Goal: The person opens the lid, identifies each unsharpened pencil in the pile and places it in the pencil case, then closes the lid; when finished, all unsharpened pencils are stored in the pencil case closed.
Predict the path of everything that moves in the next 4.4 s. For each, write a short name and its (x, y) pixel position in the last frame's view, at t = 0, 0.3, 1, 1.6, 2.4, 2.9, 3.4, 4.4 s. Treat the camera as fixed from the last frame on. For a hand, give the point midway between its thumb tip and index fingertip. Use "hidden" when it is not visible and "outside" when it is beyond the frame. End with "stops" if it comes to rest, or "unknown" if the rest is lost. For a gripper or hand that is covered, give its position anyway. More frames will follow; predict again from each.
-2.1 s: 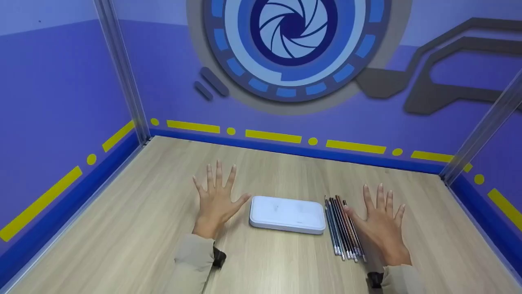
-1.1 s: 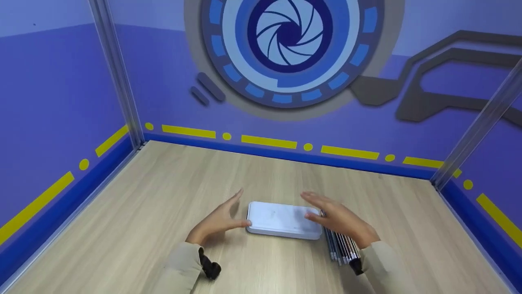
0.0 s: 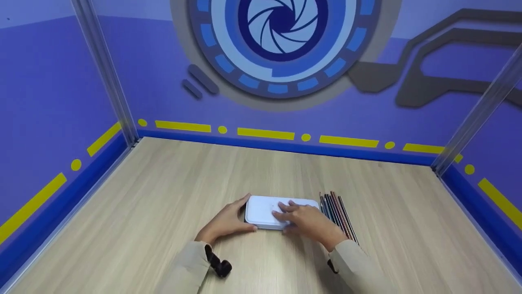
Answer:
right hand: (281, 225) (280, 226) (281, 225) (282, 224) (285, 217) (297, 205) (308, 196) (312, 185)

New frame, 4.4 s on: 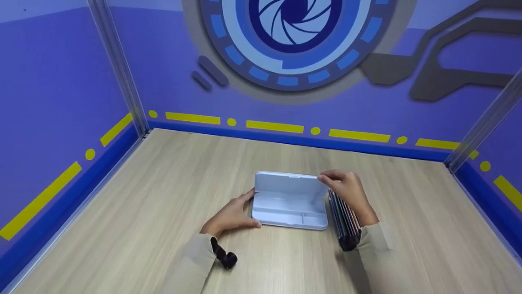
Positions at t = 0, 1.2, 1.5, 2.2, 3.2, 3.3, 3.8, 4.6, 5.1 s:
right hand: (321, 178) (328, 170) (327, 175) (331, 173) (349, 199) (351, 202) (360, 214) stops

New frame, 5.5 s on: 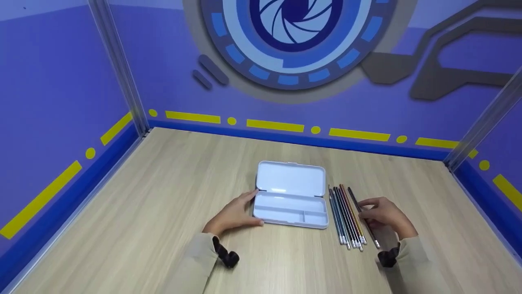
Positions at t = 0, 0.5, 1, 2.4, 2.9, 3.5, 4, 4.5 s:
dark blue pencil: (364, 217) (360, 208) (344, 193) (293, 193) (291, 197) (290, 205) stops
right hand: (361, 214) (357, 205) (344, 194) (293, 197) (292, 200) (295, 199) (311, 196) (335, 196)

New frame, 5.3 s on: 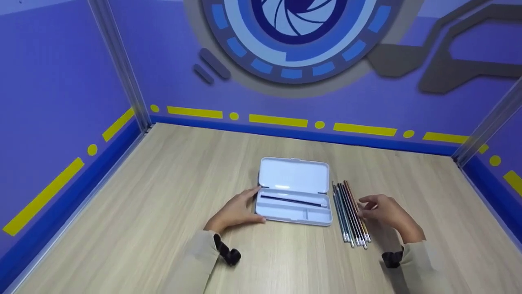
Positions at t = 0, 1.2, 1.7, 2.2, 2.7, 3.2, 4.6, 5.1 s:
yellow pencil: (358, 211) (365, 209) (363, 200) (348, 190) (328, 189) (308, 189) (293, 199) (293, 199)
right hand: (361, 211) (367, 213) (367, 206) (353, 196) (334, 193) (314, 194) (305, 198) (322, 195)

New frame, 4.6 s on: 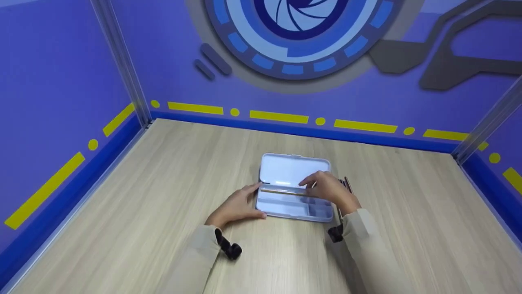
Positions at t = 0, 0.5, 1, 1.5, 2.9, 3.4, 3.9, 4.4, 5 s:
red pencil: (358, 207) (358, 207) (358, 207) (358, 207) (361, 205) (360, 205) (360, 204) (361, 205) (360, 197)
right hand: (306, 194) (323, 191) (356, 200) (362, 206) (361, 206) (360, 206) (361, 205) (361, 206) (361, 198)

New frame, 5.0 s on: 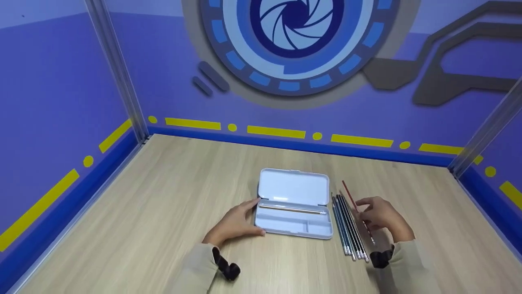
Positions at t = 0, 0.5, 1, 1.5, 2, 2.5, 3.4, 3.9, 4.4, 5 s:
red pencil: (359, 212) (343, 198) (316, 197) (299, 202) (292, 212) stops
right hand: (360, 214) (343, 200) (319, 202) (303, 207) (299, 211) (306, 210) (352, 213) (357, 223) stops

